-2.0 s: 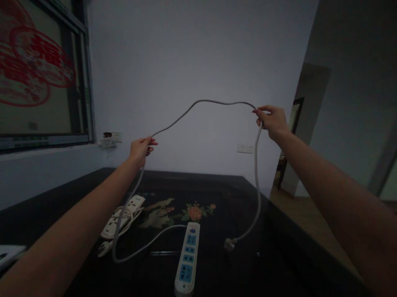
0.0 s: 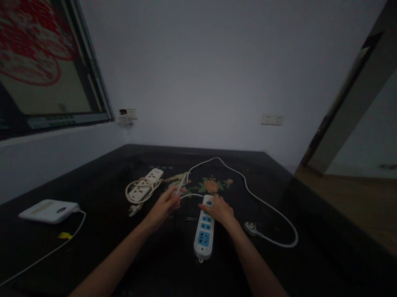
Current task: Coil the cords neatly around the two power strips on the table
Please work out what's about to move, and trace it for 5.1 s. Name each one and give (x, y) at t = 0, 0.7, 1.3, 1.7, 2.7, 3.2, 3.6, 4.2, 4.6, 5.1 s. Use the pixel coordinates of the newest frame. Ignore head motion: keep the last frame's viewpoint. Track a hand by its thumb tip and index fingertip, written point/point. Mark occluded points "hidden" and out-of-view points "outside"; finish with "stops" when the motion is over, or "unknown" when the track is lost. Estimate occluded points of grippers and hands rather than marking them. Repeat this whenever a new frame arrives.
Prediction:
white power strip with blue sockets and attached cord: (205, 226) (213, 239) (214, 239) (217, 238) (230, 199) (228, 209) (231, 201) (240, 194) (252, 198) (246, 213)
left hand: (182, 194)/(185, 193) (166, 195)/(157, 206) (203, 219)/(205, 213) (183, 196)/(179, 191) (200, 187)/(203, 188) (216, 194)/(217, 189) (182, 177)/(181, 179) (187, 193)/(185, 193) (206, 218)/(210, 219) (234, 236)/(232, 237)
right hand: (201, 205)/(214, 199) (207, 212)/(214, 200) (209, 222)/(219, 217) (207, 223)/(219, 216) (225, 205)/(231, 180) (224, 218)/(229, 188) (226, 211)/(234, 183) (234, 201)/(250, 186) (245, 201)/(261, 194) (244, 212)/(250, 209)

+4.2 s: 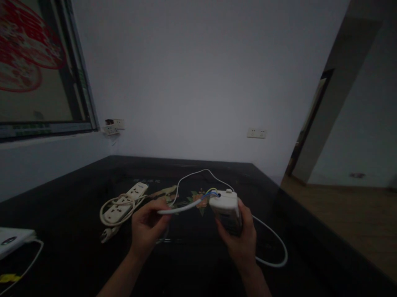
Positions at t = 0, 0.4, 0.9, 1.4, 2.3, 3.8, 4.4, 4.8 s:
white power strip with blue sockets and attached cord: (226, 211) (238, 215) (232, 233) (225, 216) (197, 227) (185, 214) (193, 238) (191, 236)
left hand: (170, 213)/(168, 212) (189, 242)/(194, 243) (220, 262)/(218, 263) (214, 244)/(199, 227) (199, 220)/(196, 201) (144, 205)/(141, 183) (189, 253)/(195, 239) (188, 251)/(194, 237)
right hand: (221, 219)/(236, 201) (232, 218)/(246, 210) (230, 232)/(235, 228) (211, 230)/(230, 207) (212, 220)/(214, 196) (213, 219)/(206, 223) (215, 215)/(213, 218) (222, 216)/(225, 219)

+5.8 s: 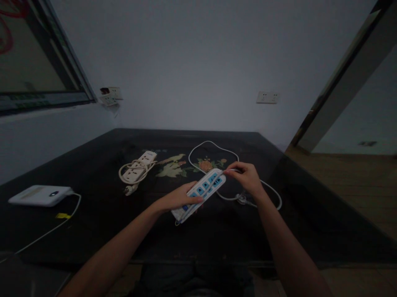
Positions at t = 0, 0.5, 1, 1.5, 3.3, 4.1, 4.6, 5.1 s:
white power strip with blue sockets and attached cord: (199, 195) (204, 200) (212, 207) (197, 174) (194, 176) (225, 226) (185, 177) (157, 168)
left hand: (204, 200)/(205, 191) (207, 211)/(204, 202) (210, 222)/(209, 207) (199, 184)/(198, 173) unknown
right hand: (224, 171)/(226, 172) (224, 181)/(226, 181) (210, 186)/(213, 189) (209, 180)/(212, 186) (213, 190)/(212, 192) (224, 163)/(228, 173) (215, 183)/(224, 201) (227, 189)/(229, 196)

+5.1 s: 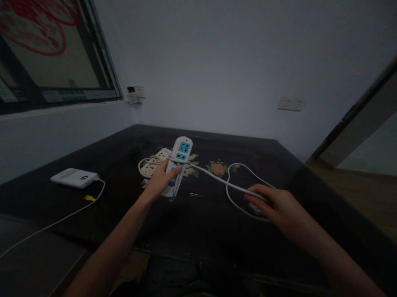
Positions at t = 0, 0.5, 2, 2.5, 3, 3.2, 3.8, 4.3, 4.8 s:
white power strip with blue sockets and attached cord: (177, 166) (182, 166) (214, 213) (228, 242) (184, 175) (184, 173) (194, 184) (188, 183) (181, 173)
left hand: (183, 166)/(181, 164) (186, 172)/(180, 164) (208, 220)/(214, 206) (212, 237)/(223, 217) (191, 182)/(188, 172) (191, 173)/(189, 168) (198, 197)/(199, 185) (186, 190)/(188, 186) (187, 183)/(184, 176)
right hand: (246, 195)/(247, 203) (263, 215)/(257, 217) (245, 150)/(246, 156) (245, 157)/(248, 165) (246, 193)/(247, 205) (246, 207)/(240, 208) (254, 196)/(247, 195) (266, 205)/(267, 204) (264, 209)/(258, 207)

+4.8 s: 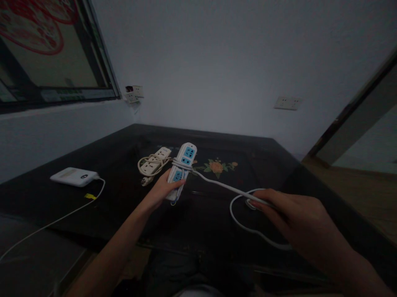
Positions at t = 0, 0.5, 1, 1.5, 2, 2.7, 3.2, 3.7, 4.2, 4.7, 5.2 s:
white power strip with blue sockets and attached cord: (181, 170) (208, 174) (219, 218) (221, 228) (177, 170) (158, 166) (162, 161) (192, 167) (212, 184) (229, 221) (217, 201)
left hand: (186, 180)/(183, 173) (206, 190)/(201, 179) (203, 221)/(214, 212) (202, 229)/(215, 215) (184, 184)/(179, 176) (167, 174)/(162, 168) (169, 171)/(162, 163) (195, 182)/(189, 166) (204, 195)/(206, 183) (212, 212)/(223, 210) (206, 209)/(212, 178)
right hand: (257, 201)/(253, 200) (229, 206)/(227, 213) (239, 170)/(241, 172) (227, 184)/(230, 189) (224, 185)/(227, 189) (247, 190)/(244, 188) (255, 183)/(258, 189) (249, 203)/(242, 202) (255, 156)/(254, 158) (259, 150)/(259, 154) (239, 173)/(242, 181)

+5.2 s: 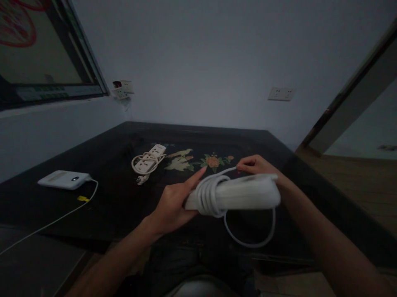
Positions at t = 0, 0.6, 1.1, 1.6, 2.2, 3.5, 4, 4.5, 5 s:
white power strip with blue sockets and attached cord: (214, 196) (177, 160) (172, 159) (186, 160) (171, 148) (231, 217) (188, 152) (175, 152) (162, 144)
left hand: (203, 205)/(208, 173) (184, 169)/(180, 165) (178, 169)/(173, 161) (187, 174)/(180, 156) (174, 161)/(164, 143) (207, 204)/(221, 198) (193, 168)/(186, 156) (180, 162)/(175, 155) (170, 154)/(166, 150)
right hand: (235, 167)/(238, 174) (238, 178)/(238, 182) (245, 194)/(240, 194) (241, 173)/(236, 173) (244, 170)/(248, 176) (238, 157)/(252, 165) (227, 165)/(240, 178) (243, 169)/(238, 168) (259, 166)/(253, 168)

